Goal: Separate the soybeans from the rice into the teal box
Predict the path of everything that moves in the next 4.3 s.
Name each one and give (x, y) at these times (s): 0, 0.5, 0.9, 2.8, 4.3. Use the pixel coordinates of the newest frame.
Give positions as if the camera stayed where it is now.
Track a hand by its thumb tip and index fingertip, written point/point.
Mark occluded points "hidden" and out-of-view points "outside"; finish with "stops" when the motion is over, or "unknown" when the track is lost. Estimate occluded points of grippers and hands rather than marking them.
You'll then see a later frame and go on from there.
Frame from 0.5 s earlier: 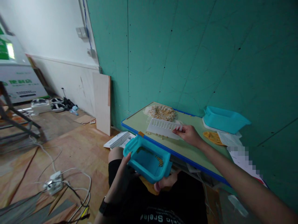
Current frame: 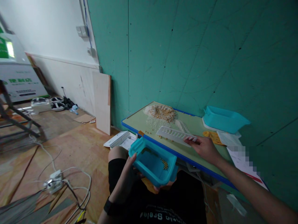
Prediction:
small teal plastic box: hidden hidden (157, 164) (135, 151) (149, 160)
white slotted plastic divider: (176, 136) (184, 142) (183, 146) (162, 126) (163, 127)
right hand: (184, 139)/(185, 144) (193, 146)/(190, 147) (195, 150)/(189, 151) (168, 129)/(169, 134) (169, 130)/(170, 132)

